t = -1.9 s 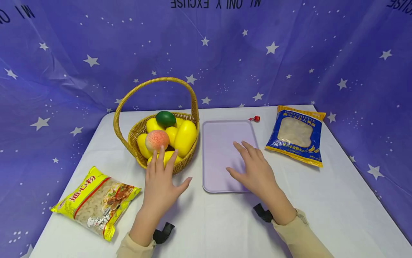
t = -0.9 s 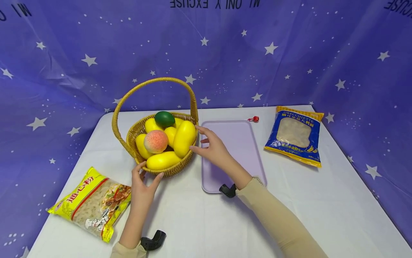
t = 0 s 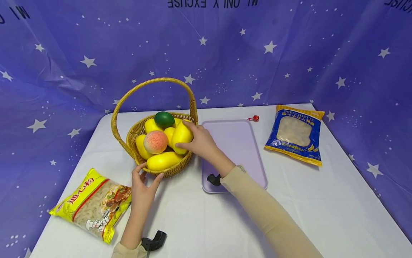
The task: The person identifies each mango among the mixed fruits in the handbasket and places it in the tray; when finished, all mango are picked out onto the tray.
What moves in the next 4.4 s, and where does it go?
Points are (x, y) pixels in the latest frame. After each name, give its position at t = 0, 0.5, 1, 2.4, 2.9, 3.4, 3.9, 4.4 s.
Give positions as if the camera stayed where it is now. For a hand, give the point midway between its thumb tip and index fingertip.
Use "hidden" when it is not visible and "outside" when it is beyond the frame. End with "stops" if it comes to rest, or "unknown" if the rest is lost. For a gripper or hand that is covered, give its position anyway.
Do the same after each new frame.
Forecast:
yellow mango: (182, 138) (181, 136) (199, 123) (210, 134) (209, 133) stops
right hand: (178, 133) (175, 132) (196, 121) (206, 129) (207, 128) (206, 123) (193, 120) (174, 131)

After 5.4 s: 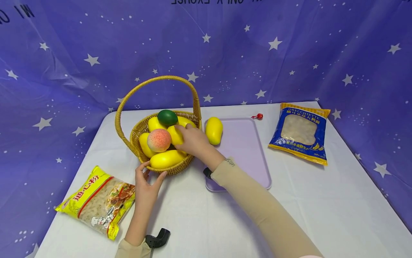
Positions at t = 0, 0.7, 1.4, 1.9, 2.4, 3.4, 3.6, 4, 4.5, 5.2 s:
yellow mango: (177, 137) (176, 136) (176, 136) (179, 128) (188, 125) (233, 128) stops
right hand: (174, 136) (173, 137) (173, 137) (176, 128) (187, 122) (232, 122) stops

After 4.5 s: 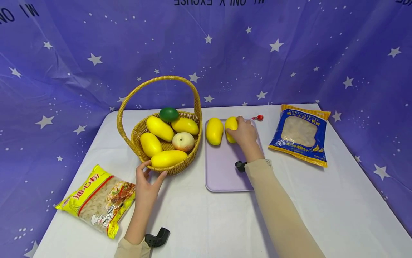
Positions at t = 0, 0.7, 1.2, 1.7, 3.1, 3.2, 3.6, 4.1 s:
right hand: (232, 124) (232, 123) (229, 118) (216, 121) (164, 157) stops

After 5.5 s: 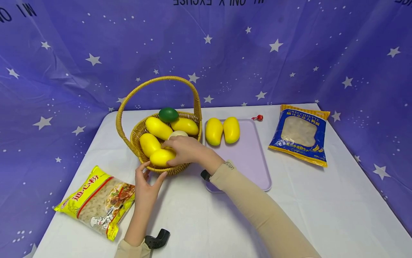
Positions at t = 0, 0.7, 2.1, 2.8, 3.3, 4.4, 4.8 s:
yellow mango: (164, 158) (164, 149) (212, 128) (246, 127) stops
right hand: (163, 156) (163, 148) (213, 123) (251, 120) (256, 123) (254, 120) (253, 121)

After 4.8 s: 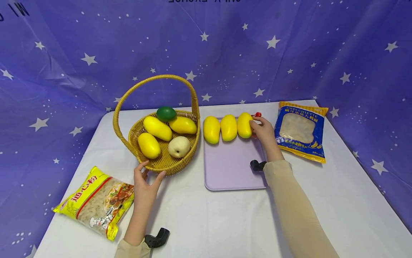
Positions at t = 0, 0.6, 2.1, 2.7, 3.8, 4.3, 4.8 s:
right hand: (251, 118) (253, 112) (187, 122) (182, 122) stops

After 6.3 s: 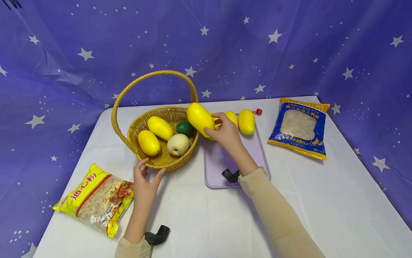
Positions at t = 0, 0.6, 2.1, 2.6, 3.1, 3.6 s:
yellow mango: (201, 120) (217, 148) (211, 159) (210, 164) stops
right hand: (207, 122) (225, 150) (218, 162) (219, 156) (208, 149) (178, 142)

